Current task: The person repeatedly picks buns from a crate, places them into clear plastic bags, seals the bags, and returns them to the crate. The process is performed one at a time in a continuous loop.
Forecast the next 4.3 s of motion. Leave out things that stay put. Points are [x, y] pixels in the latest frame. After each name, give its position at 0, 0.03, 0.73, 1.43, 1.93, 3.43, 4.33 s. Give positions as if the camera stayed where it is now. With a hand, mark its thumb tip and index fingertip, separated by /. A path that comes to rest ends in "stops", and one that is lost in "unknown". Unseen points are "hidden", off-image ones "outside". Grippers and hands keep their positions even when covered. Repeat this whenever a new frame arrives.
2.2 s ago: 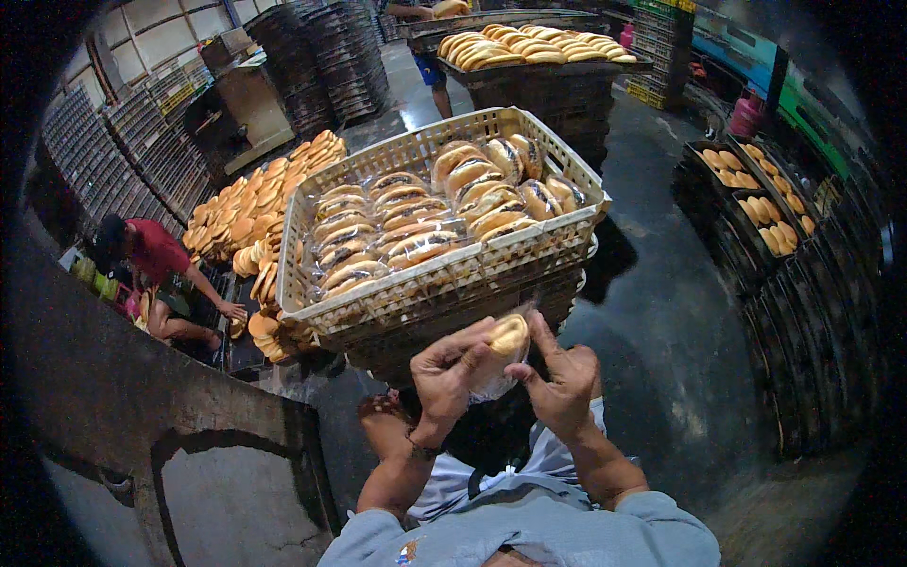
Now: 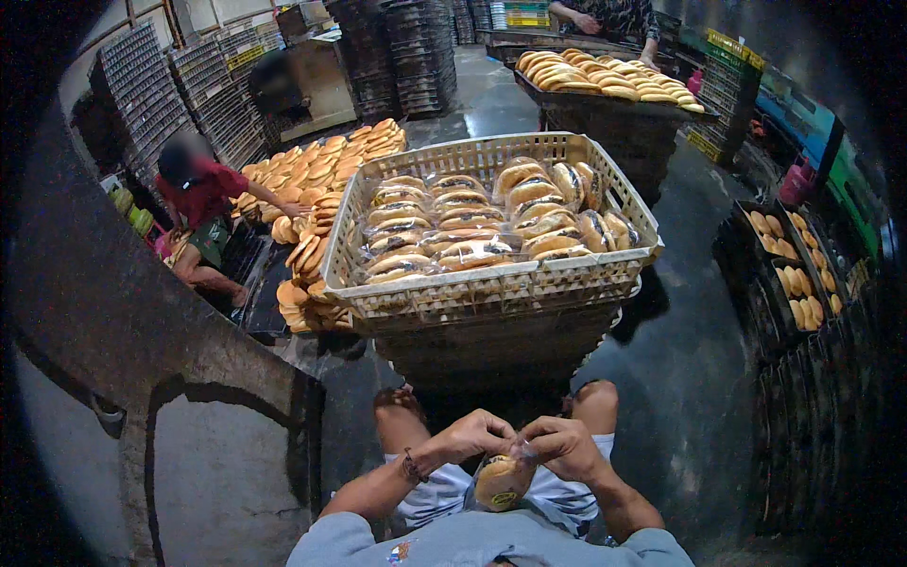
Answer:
bun in clear plastic bag: [502, 479] [501, 480] [503, 452] [485, 447] [484, 450] [429, 443] [401, 402]
left hand: [511, 454]/[516, 450] [512, 453]/[516, 450] [505, 442]/[509, 428] [486, 431]/[487, 423] [472, 425]/[471, 395] [420, 433]/[416, 425] [410, 399]/[405, 377]
right hand: [526, 456]/[517, 450] [526, 457]/[518, 451] [524, 429]/[549, 413] [503, 427]/[513, 421] [490, 427]/[483, 413] [441, 428]/[446, 417] [421, 399]/[425, 392]

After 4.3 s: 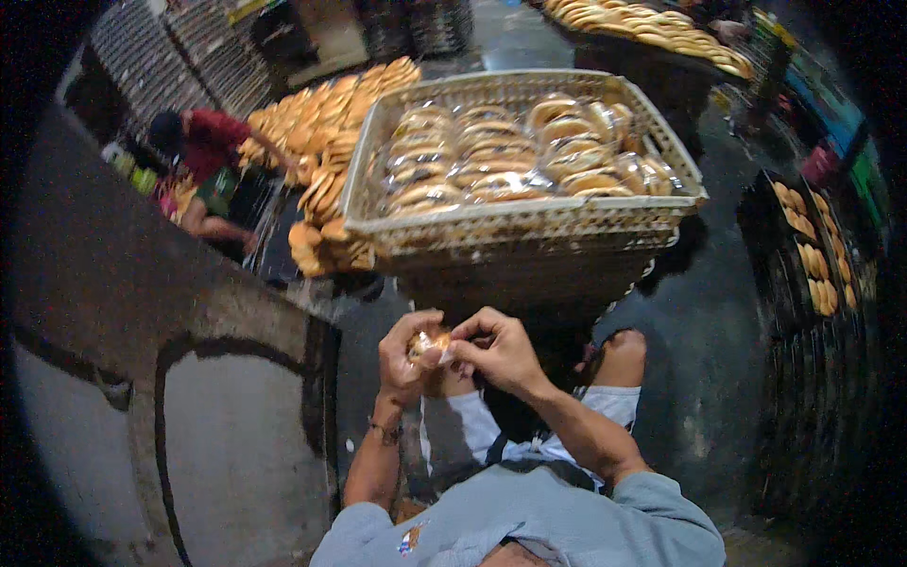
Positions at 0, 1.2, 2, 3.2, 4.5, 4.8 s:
bun in clear plastic bag: [431, 349] [451, 384] [453, 385] [523, 285] [518, 283] [549, 266]
left hand: [441, 346]/[435, 320] [456, 324]/[478, 337] [464, 328]/[479, 335] [517, 267]/[521, 233] [488, 242]/[511, 244] [508, 243]/[531, 237]
right hand: [453, 345]/[457, 337] [594, 390]/[597, 396] [596, 409]/[593, 414] [647, 439]/[566, 345] [547, 330]/[517, 304] [560, 336]/[579, 286]

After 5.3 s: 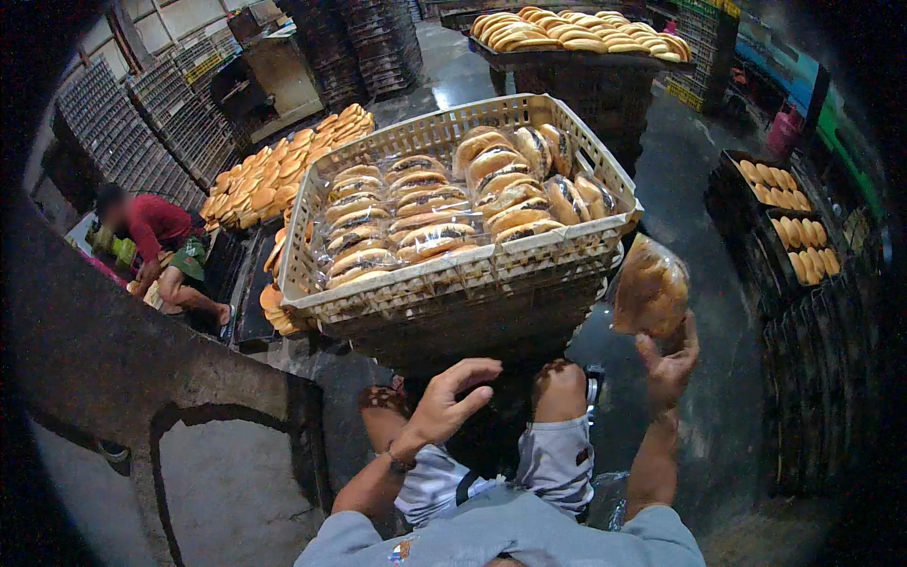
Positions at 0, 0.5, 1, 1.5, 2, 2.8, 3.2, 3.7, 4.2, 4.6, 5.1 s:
bun in clear plastic bag: [649, 291] [555, 157] [506, 123] [415, 136] [409, 158] stops
bun in clear plastic bag: [414, 166] [414, 166] [414, 166] [414, 166] [414, 166] [412, 147] [389, 128] [519, 395] [476, 367] [480, 376] [456, 373]
left hand: [492, 392]/[498, 371] [458, 373]/[464, 353] [469, 397]/[479, 376] [446, 402]/[457, 380] [460, 391]/[464, 374] [439, 397]/[439, 367] [424, 411]/[419, 370] [477, 414]/[497, 369] [464, 407]/[453, 362] [459, 402]/[462, 355] [428, 355]/[440, 348]
right hand: [634, 337]/[667, 303] [584, 190]/[604, 150] [556, 143]/[546, 102] [447, 135]/[431, 114] [440, 165]/[433, 156] [438, 115]/[442, 115] [425, 105]/[422, 104] [519, 348]/[510, 336] [515, 360]/[508, 331] [523, 341]/[508, 341] [497, 358]/[504, 349]

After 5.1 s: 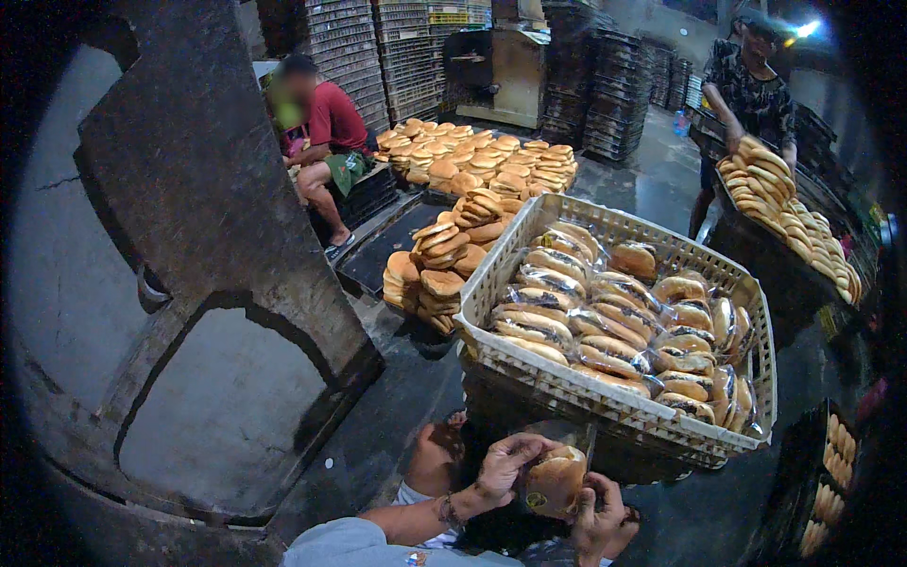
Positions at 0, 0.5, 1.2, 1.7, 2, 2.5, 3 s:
bun in clear plastic bag: [553, 479] [550, 479] [545, 482] [536, 492] [567, 454] [572, 460] [550, 497]
left hand: [537, 446]/[549, 446] [531, 447]/[543, 446] [546, 491]/[547, 424] [545, 500]/[567, 446] [581, 470]/[585, 420] [570, 497]/[595, 444] [547, 488]/[566, 479]
right hand: [589, 485]/[593, 478] [583, 482]/[580, 489] [588, 480]/[583, 484] [573, 486]/[556, 497] [613, 476]/[630, 462] [577, 481]/[624, 440] [568, 507]/[578, 489]

